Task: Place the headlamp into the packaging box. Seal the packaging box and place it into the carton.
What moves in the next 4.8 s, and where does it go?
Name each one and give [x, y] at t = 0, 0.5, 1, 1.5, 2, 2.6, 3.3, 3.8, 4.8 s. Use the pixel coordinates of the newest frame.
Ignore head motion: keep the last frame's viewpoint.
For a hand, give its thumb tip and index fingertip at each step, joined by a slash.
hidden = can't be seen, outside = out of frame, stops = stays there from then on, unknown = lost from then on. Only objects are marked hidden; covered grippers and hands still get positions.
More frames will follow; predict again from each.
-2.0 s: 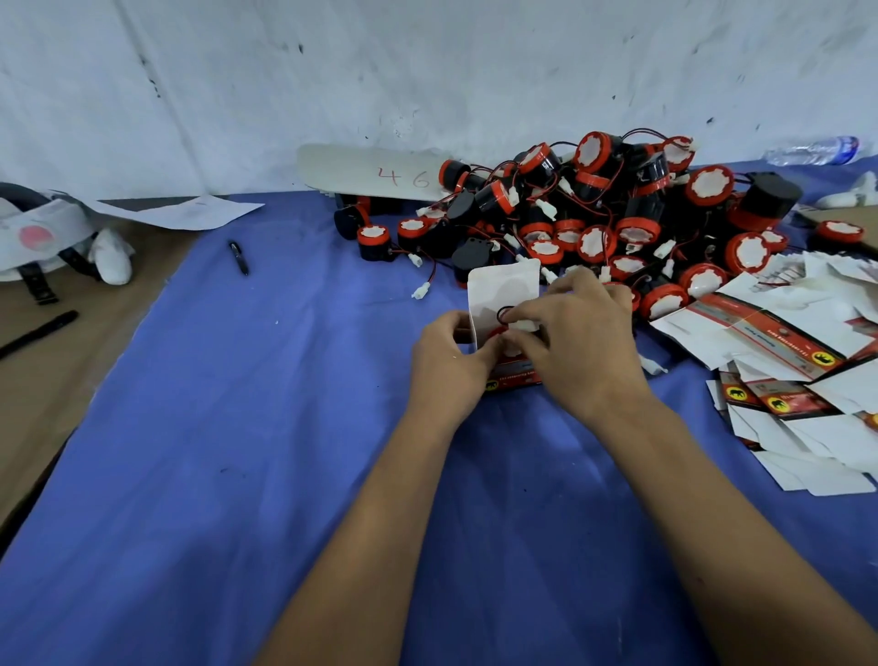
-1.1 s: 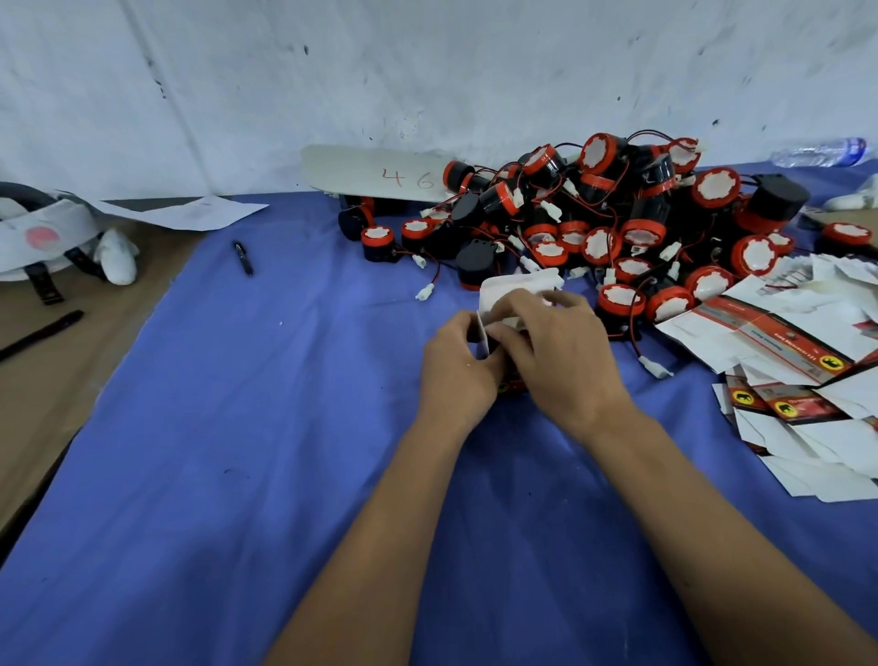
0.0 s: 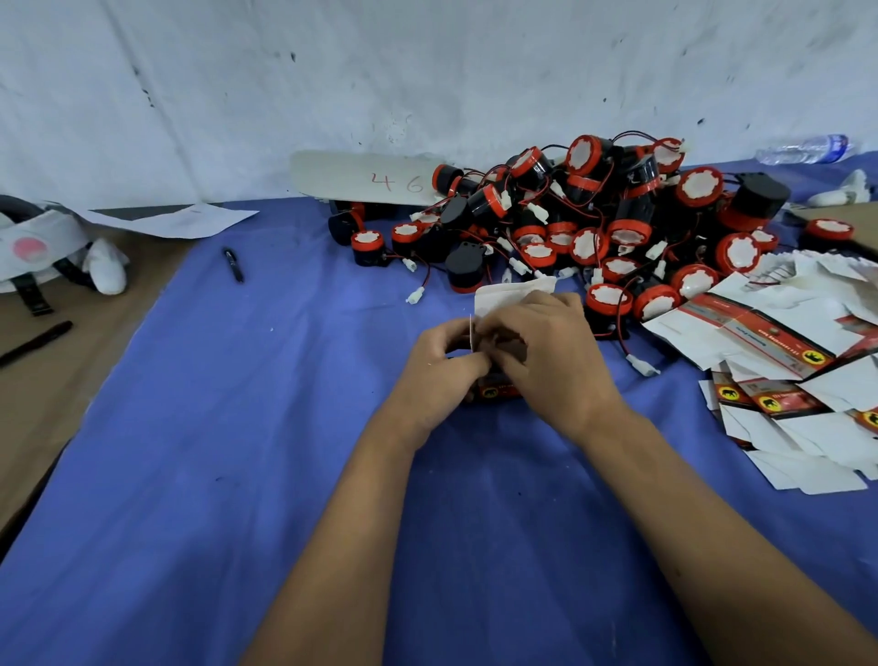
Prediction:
red and white packaging box: [497, 373] [496, 373] [501, 363] [504, 366] [499, 359] [509, 366] [521, 362] [512, 366] [504, 366]
red and black headlamp: hidden hidden [498, 348] [510, 348] hidden hidden [517, 350] hidden hidden
left hand: [486, 362]/[511, 342] [485, 362]/[503, 346] [473, 344]/[488, 331] [518, 383]/[499, 335] [517, 383]/[497, 333] [521, 386]/[494, 343] [512, 381]/[468, 324] [489, 350]/[479, 351] [487, 353]/[487, 338]
right hand: [489, 352]/[477, 342] [504, 358]/[482, 350] [508, 339]/[524, 335] [505, 345]/[534, 350] [497, 356]/[485, 368] [499, 348]/[498, 351] [546, 321]/[559, 304] [524, 346]/[522, 311] [514, 354]/[513, 338]

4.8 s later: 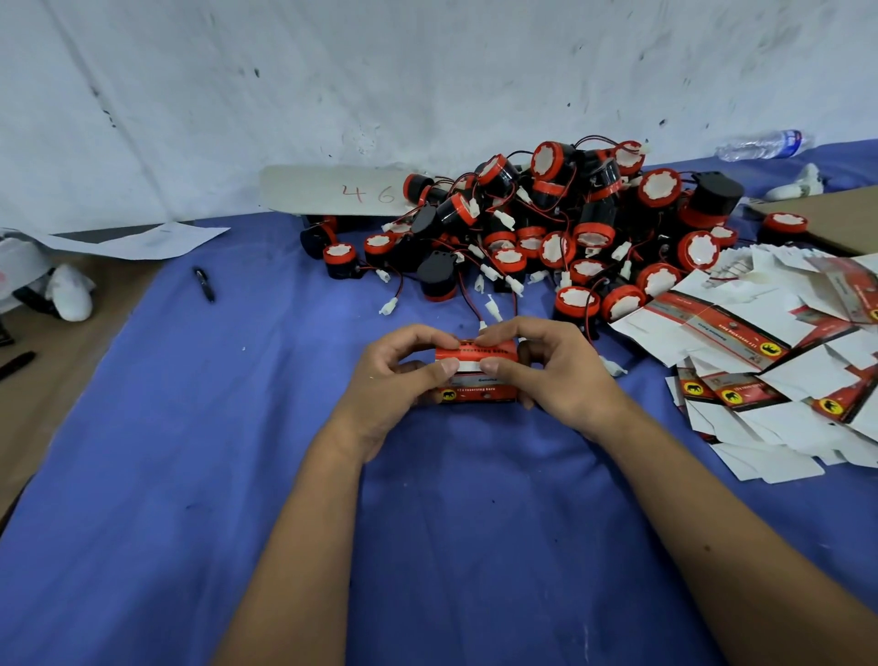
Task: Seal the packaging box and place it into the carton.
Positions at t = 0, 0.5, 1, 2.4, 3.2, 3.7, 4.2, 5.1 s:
red and white packaging box: [475, 373] [474, 374] [466, 370] [468, 366] [465, 368] [457, 369] [463, 366] hidden
left hand: [457, 362]/[455, 347] [455, 369]/[457, 355] [451, 359]/[453, 357] [458, 379]/[464, 348] [453, 379]/[457, 354] [451, 379]/[447, 371] [460, 381]/[448, 378] outside
right hand: [483, 361]/[482, 345] [489, 362]/[483, 350] [482, 360]/[477, 346] [501, 358]/[497, 352] [475, 374]/[485, 365] [467, 379]/[467, 367] [477, 380]/[480, 365] unknown

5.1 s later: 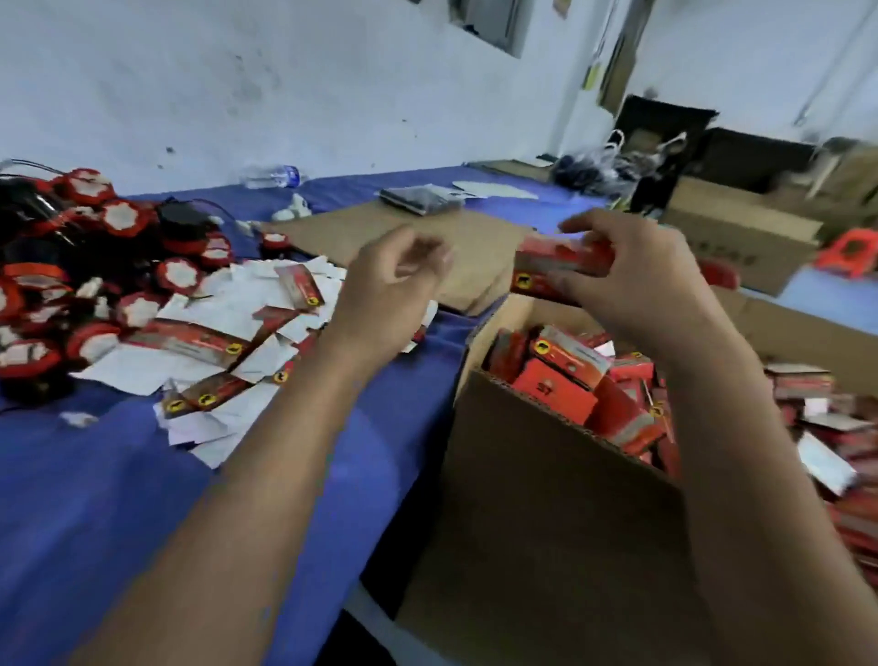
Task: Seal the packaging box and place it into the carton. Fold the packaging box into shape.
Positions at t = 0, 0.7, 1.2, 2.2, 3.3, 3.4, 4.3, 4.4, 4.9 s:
red and white packaging box: [185, 343] [185, 343] [177, 343] outside outside outside outside outside outside
left hand: [444, 252]/[449, 254] [477, 312]/[492, 303] [192, 380]/[175, 364] outside outside outside outside outside outside
right hand: [551, 275]/[559, 230] [494, 305]/[490, 287] [191, 368]/[232, 294] outside outside outside outside outside outside

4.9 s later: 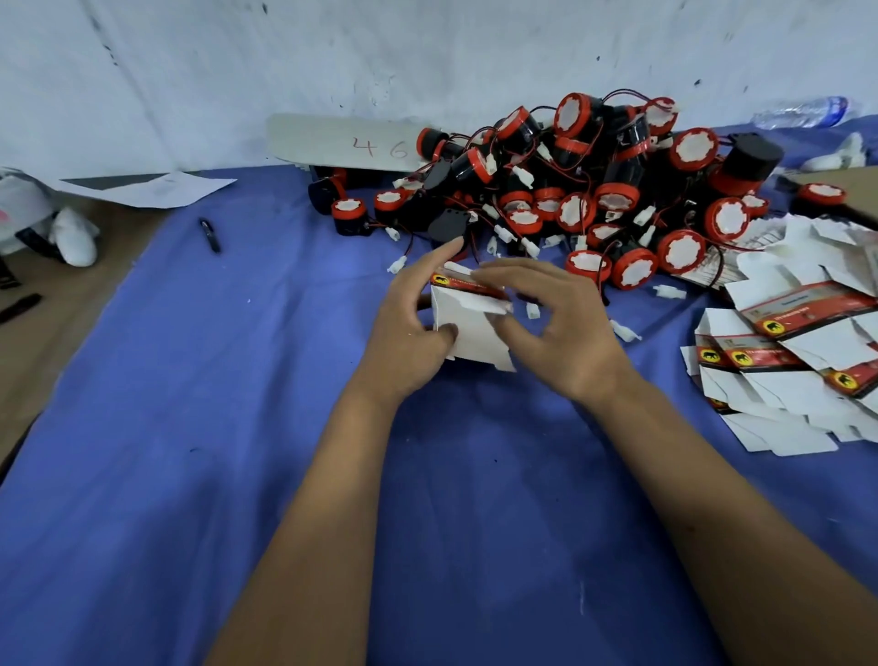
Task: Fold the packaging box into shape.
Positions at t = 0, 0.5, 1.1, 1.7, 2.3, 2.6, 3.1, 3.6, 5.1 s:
red and white packaging box: [471, 313] [477, 313] [483, 302] [495, 306] [490, 301] [507, 307] [491, 301] [493, 312] [498, 284]
left hand: [443, 331]/[454, 247] [444, 331]/[474, 284] [451, 310]/[482, 268] [479, 321]/[493, 282] [475, 294]/[455, 251] [489, 292]/[486, 270] [500, 285]/[491, 286] [469, 303]/[465, 258] [485, 304]/[475, 242]
right hand: [496, 309]/[481, 272] [547, 292]/[513, 296] [491, 333]/[524, 309] [532, 311]/[542, 302] [504, 300]/[519, 281] [505, 292]/[532, 267] [495, 317]/[499, 248] [520, 307]/[508, 230] [504, 285]/[504, 263]

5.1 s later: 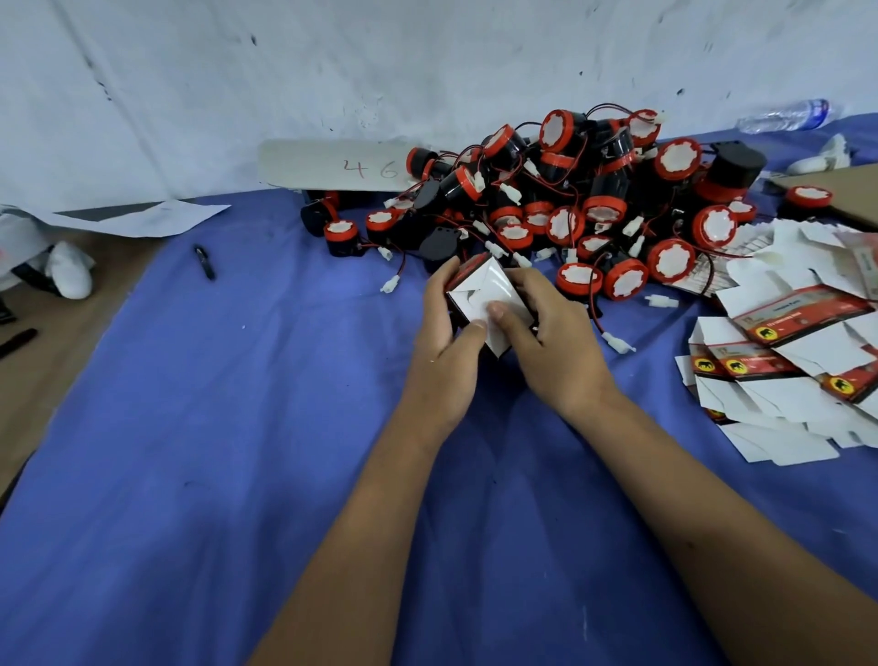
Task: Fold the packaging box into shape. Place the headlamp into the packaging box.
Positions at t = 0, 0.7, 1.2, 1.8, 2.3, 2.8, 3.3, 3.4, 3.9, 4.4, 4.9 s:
red and white packaging box: [488, 302] [489, 317] [498, 316] [464, 325] [458, 330] [431, 323] [419, 320] [424, 318] [455, 364] [464, 356] [473, 336]
red and black headlamp: [578, 283] [578, 283] [578, 283] [578, 283] [561, 302] [563, 334] [578, 299] [577, 263] [450, 313] [470, 315] [464, 323]
red and black headlamp: [624, 277] [624, 277] [624, 277] [624, 277] [624, 277] [580, 280] [583, 283] stops
left hand: [477, 324]/[464, 262] [474, 309]/[456, 258] [469, 300]/[473, 277] [439, 321]/[446, 299] [419, 334]/[424, 295] [390, 336]/[394, 303] [382, 335]/[382, 316] [389, 328]/[388, 318] [443, 332]/[450, 319] [427, 309]/[449, 327] [463, 305]/[454, 315]
right hand: [495, 303]/[494, 281] [492, 329]/[501, 301] [496, 324]/[500, 291] [486, 351]/[463, 345] [542, 312]/[542, 253] [567, 282]/[582, 260] [542, 317]/[596, 283] [537, 274]/[584, 219] [448, 353]/[457, 273] [464, 353]/[482, 277] [500, 334]/[516, 303]

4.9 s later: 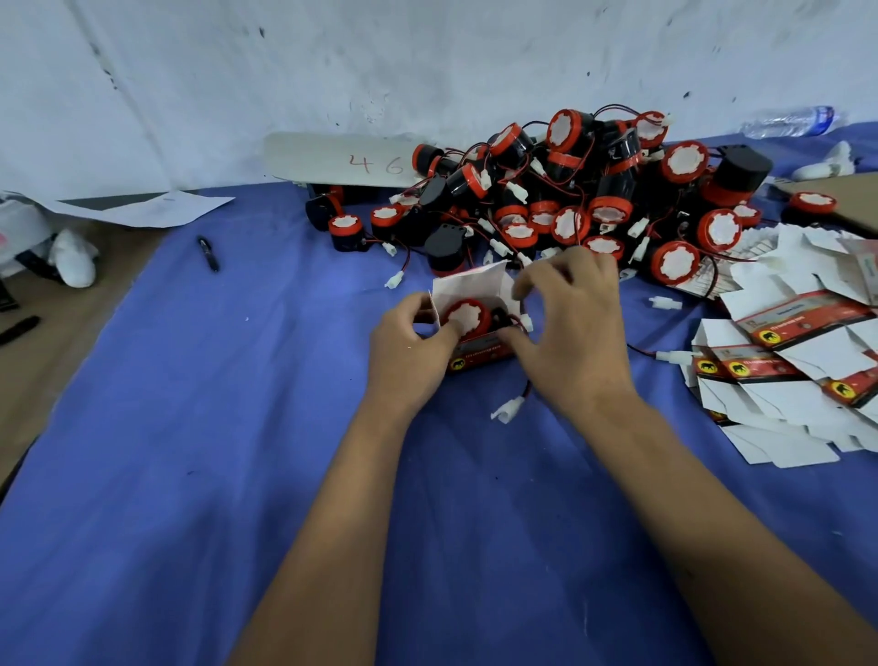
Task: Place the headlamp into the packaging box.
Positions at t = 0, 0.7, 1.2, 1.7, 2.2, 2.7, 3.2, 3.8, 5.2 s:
red and white packaging box: [477, 334] [482, 326] [489, 327] [492, 330] [479, 321] [492, 333] [494, 336] [497, 336] [482, 337]
red and black headlamp: [469, 320] [474, 320] [481, 322] [486, 326] [474, 320] [482, 325] [490, 324] [493, 324] hidden
left hand: [468, 302]/[459, 312] [478, 308]/[455, 309] [490, 317]/[471, 302] [484, 329]/[478, 300] [476, 311]/[462, 303] [462, 329]/[479, 308] [471, 329]/[476, 307] [479, 324]/[477, 301] [473, 301]/[492, 314]
right hand: [504, 331]/[522, 302] [531, 341]/[503, 316] [556, 311]/[539, 318] [534, 324]/[521, 318] [485, 361]/[477, 349] [534, 286]/[547, 284] [504, 303]/[509, 301] [510, 333]/[491, 329] [492, 325]/[459, 299]

